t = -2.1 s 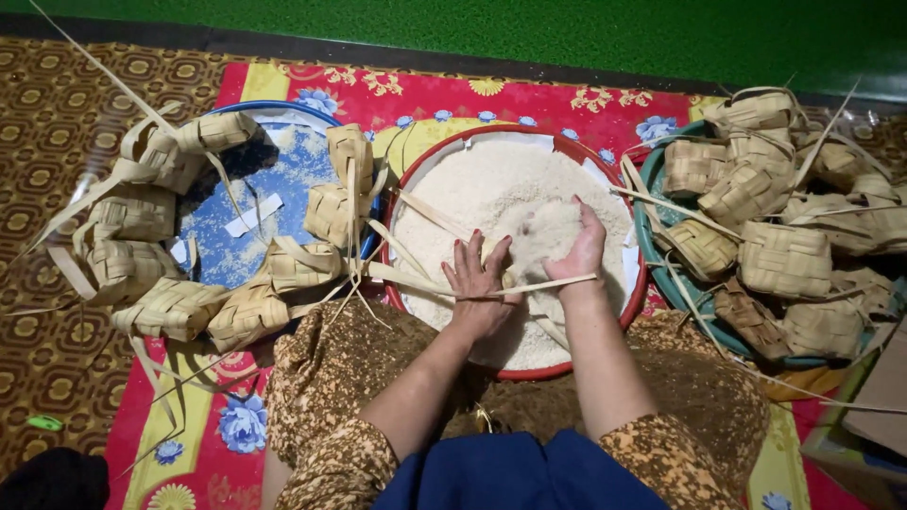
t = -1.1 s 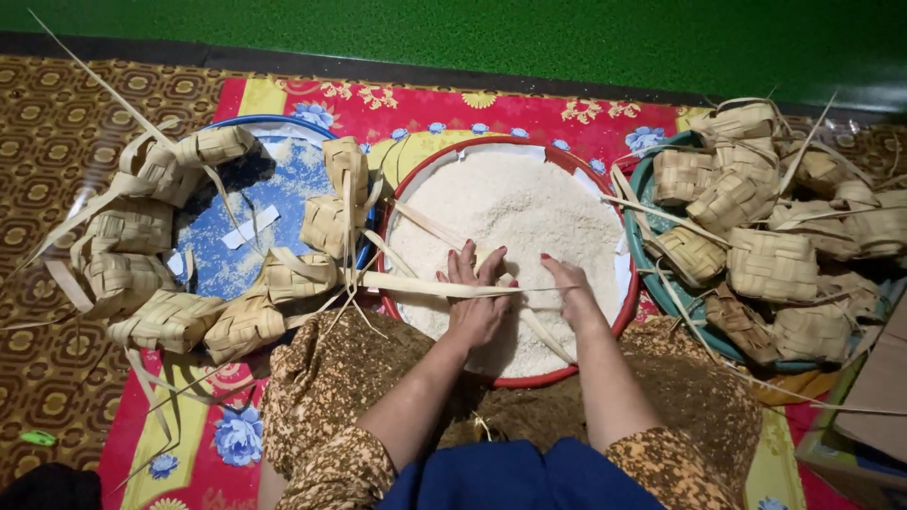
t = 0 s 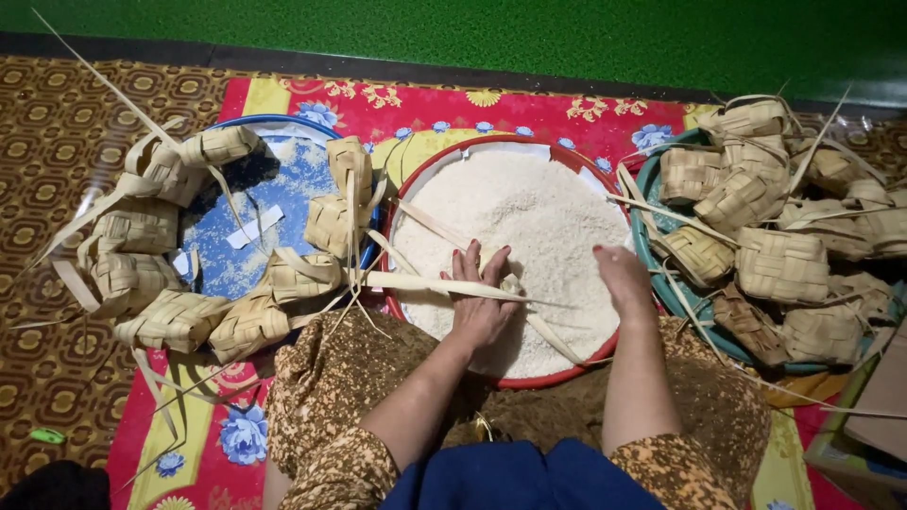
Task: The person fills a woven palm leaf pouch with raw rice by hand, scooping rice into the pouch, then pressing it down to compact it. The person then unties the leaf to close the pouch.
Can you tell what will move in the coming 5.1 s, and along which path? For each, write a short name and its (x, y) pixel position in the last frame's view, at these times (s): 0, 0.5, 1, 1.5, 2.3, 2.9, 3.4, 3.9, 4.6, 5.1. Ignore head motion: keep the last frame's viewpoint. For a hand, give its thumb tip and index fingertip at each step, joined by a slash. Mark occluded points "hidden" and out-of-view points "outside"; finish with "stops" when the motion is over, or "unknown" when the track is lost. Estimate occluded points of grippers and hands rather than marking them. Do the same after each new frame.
right hand: (590, 247)/(598, 252) (570, 244)/(553, 246) (572, 204)/(553, 211) (594, 241)/(597, 255) (606, 229)/(610, 225) (587, 221)/(602, 211) (562, 244)/(561, 224) (555, 257)/(583, 259) (578, 187)/(563, 199) (574, 193)/(555, 205)

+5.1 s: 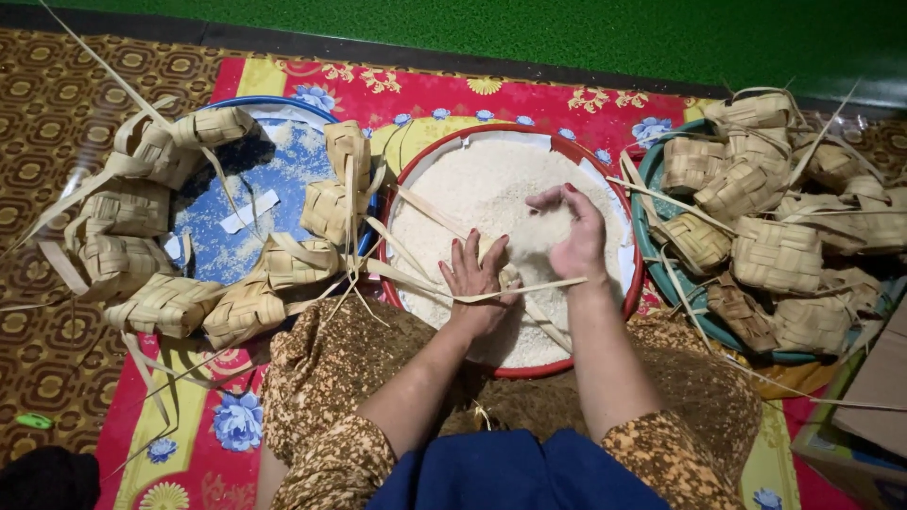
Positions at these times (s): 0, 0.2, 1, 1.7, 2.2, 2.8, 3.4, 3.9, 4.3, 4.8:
left hand: (519, 287)/(506, 237) (522, 289)/(507, 239) (520, 288)/(507, 237) (520, 287)/(506, 238) (524, 294)/(508, 238) (523, 276)/(507, 238) (524, 285)/(504, 236) (493, 283)/(473, 234) (498, 281)/(471, 234) (505, 286)/(484, 242)
right hand: (571, 186)/(552, 197) (593, 220)/(590, 230) (584, 185)/(563, 184) (571, 186)/(554, 194) (583, 239)/(582, 253) (573, 197)/(557, 193) (535, 223)/(533, 218) (486, 284)/(500, 251) (493, 278)/(490, 246) (517, 263)/(502, 253)

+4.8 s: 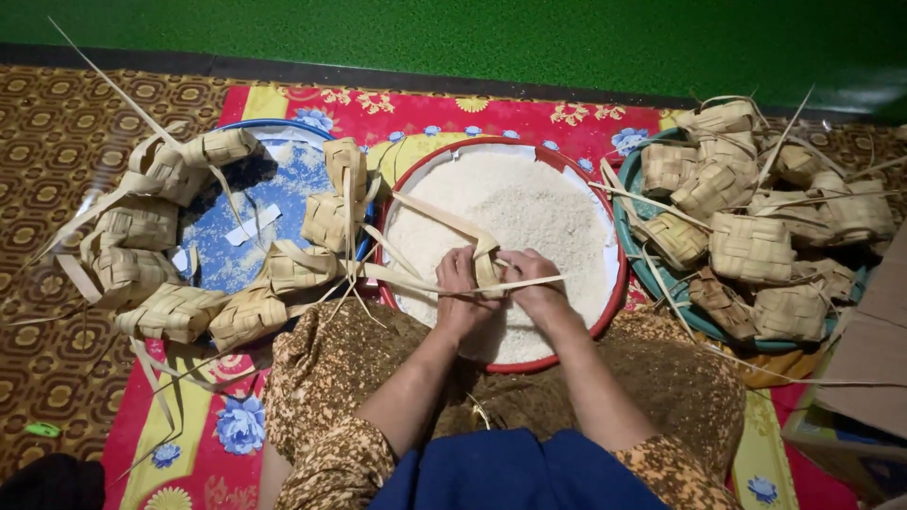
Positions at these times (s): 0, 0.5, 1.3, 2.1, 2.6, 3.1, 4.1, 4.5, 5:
woven palm leaf pouch: (486, 269) (491, 266) (495, 268) (497, 265) (504, 265) (490, 280) (531, 239) (553, 220) (543, 212)
left hand: (499, 290)/(477, 247) (493, 288)/(483, 243) (466, 253)/(476, 246) (499, 281)/(480, 244) (469, 257)/(472, 254) (469, 254)/(477, 284) (499, 204)/(515, 194) (521, 157)/(541, 155) (534, 174)/(531, 207)
right hand: (508, 267)/(495, 257) (477, 294)/(491, 259) (501, 261)/(509, 234) (514, 257)/(501, 263) (506, 276)/(517, 235) (505, 278)/(494, 265) (513, 257)/(543, 221) (539, 245)/(608, 194) (588, 235)/(571, 199)

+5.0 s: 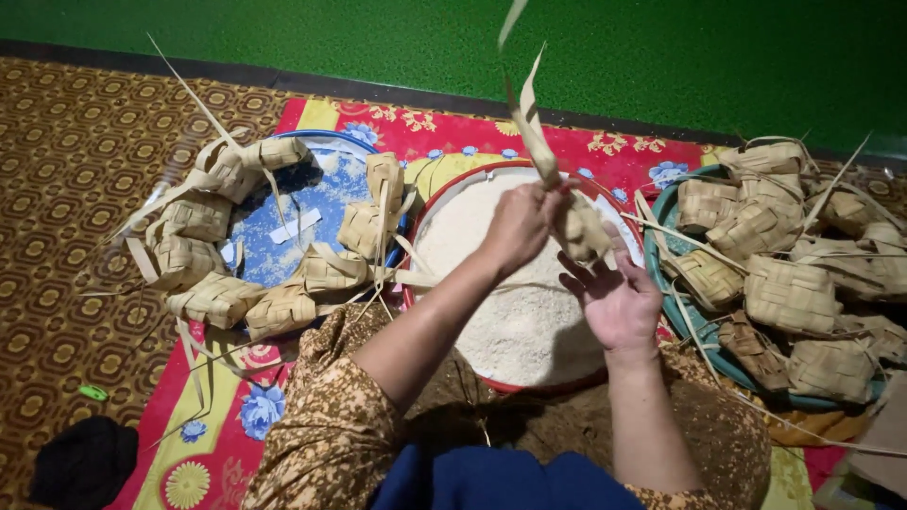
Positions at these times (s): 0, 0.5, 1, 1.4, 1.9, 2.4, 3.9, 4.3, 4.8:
woven palm leaf pouch: (581, 228) (370, 171) (272, 254) stops
left hand: (575, 189)/(569, 222) (334, 160)/(348, 167) (244, 250)/(246, 247) (206, 275)/(184, 279) (272, 245)/(180, 274) (501, 325)/(506, 298) (489, 294)/(494, 254) (492, 292)/(498, 251) (493, 290)/(499, 259)
right hand: (626, 255)/(611, 219) (619, 263)/(619, 245) (594, 273)/(594, 256) (574, 287)/(577, 268) (576, 296)/(572, 276) (523, 343)/(510, 339) (557, 348)/(543, 344) (671, 258)/(662, 246) (818, 297)/(845, 309)

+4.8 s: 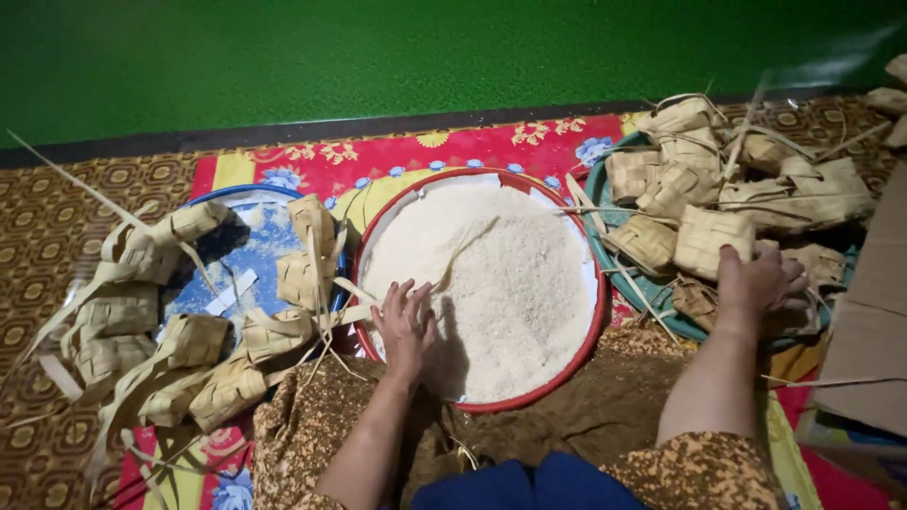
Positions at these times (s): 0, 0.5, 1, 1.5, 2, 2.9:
woven palm leaf pouch: (713, 242) (672, 235) (676, 229) (508, 247) (446, 287) (468, 316)
left hand: (433, 317)/(429, 285) (429, 319)/(426, 289) (437, 320)/(433, 291) (487, 304)/(450, 268) (468, 317)/(401, 265) (483, 324)/(457, 283)
right hand: (724, 248)/(749, 253) (661, 246)/(728, 218) (668, 248)/(746, 216) (491, 277)/(562, 225) (448, 347)/(465, 270) (518, 298)/(531, 231)

